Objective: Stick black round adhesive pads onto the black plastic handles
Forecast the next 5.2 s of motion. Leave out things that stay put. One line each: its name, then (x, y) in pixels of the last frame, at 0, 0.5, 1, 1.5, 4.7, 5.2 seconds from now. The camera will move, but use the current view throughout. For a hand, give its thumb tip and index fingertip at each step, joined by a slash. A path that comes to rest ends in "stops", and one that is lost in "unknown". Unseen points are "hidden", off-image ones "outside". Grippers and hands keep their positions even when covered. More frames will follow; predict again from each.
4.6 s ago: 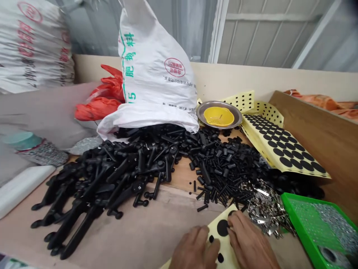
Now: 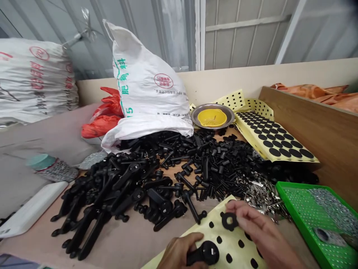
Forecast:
black plastic handle: (198, 209) (214, 244) (214, 246) (214, 245) hidden hidden
black round adhesive pad: (229, 220) (222, 243) (221, 244) (221, 245) hidden hidden
right hand: (237, 216)/(236, 222) (231, 236)/(231, 248) (228, 237)/(229, 249) (228, 238)/(230, 251) (264, 241)/(259, 245) (269, 256)/(271, 266)

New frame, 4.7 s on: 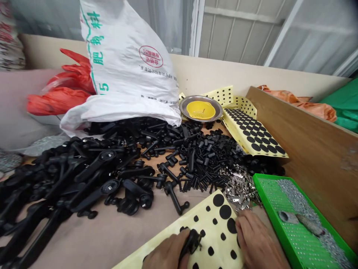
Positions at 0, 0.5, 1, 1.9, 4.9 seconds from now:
black round adhesive pad: (241, 241) (242, 241) (232, 242) (208, 246) hidden
right hand: (241, 227)/(236, 231) (244, 240)/(245, 249) unknown

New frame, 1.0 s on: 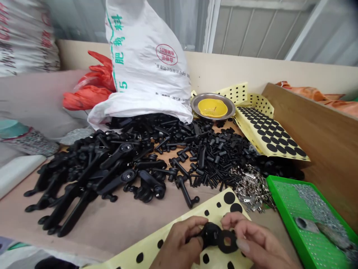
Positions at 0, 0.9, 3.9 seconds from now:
black round adhesive pad: (242, 240) (219, 240) hidden
left hand: (208, 239)/(212, 227) (201, 235)/(208, 225) (255, 248)/(251, 237)

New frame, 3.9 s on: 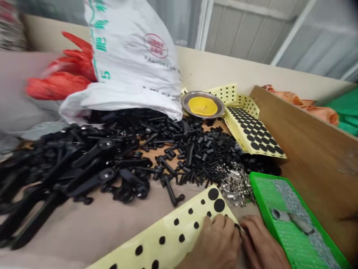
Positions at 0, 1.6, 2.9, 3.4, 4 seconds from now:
black plastic handle: (170, 191) (174, 186) (200, 233) stops
left hand: (236, 242)/(233, 232) (171, 189)/(175, 184) (193, 247)/(203, 226) (193, 249)/(208, 227) (197, 246)/(206, 221)

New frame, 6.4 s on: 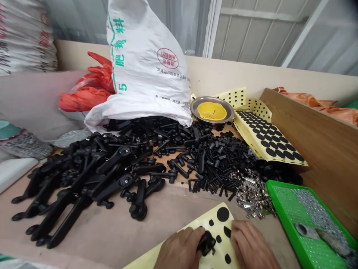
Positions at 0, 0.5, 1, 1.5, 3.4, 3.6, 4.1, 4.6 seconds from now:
black plastic handle: (205, 243) (204, 243) (205, 241) (202, 235) (211, 248) (212, 248) (214, 251) (213, 251)
black round adhesive pad: (228, 232) (228, 232) (227, 235) (241, 245) hidden (238, 259) (232, 257) (228, 260)
left hand: (191, 250)/(204, 233) (194, 249)/(205, 234) (193, 251)/(205, 237) (201, 247)/(207, 228) (205, 262)/(215, 238) (208, 262)/(220, 244) (204, 266)/(222, 246) (212, 255)/(218, 245)
right hand: (240, 241)/(231, 241) (239, 234)/(232, 237) (241, 247)/(237, 248) (249, 243)/(251, 255) unknown

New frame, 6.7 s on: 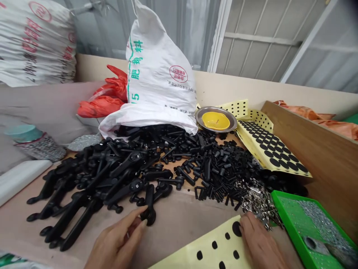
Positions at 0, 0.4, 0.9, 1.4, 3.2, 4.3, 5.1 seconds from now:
black plastic handle: (149, 205) (149, 205) (149, 205) (150, 206) (215, 258) (214, 257) (218, 260)
black round adhesive pad: (237, 229) (237, 229) (237, 229) (234, 233) (237, 254) (232, 258) (227, 255)
left hand: (142, 225)/(145, 211) (143, 219)/(147, 207) (148, 222)/(149, 211) (151, 223)/(151, 213) (223, 251)/(215, 231) (221, 255)/(225, 242) (220, 246)/(226, 246)
right hand: (247, 228)/(241, 231) (245, 226)/(241, 224) (244, 222)/(243, 232) (248, 239)/(234, 239) (250, 251)/(250, 258) (242, 249)/(242, 260) (237, 249)/(237, 261)

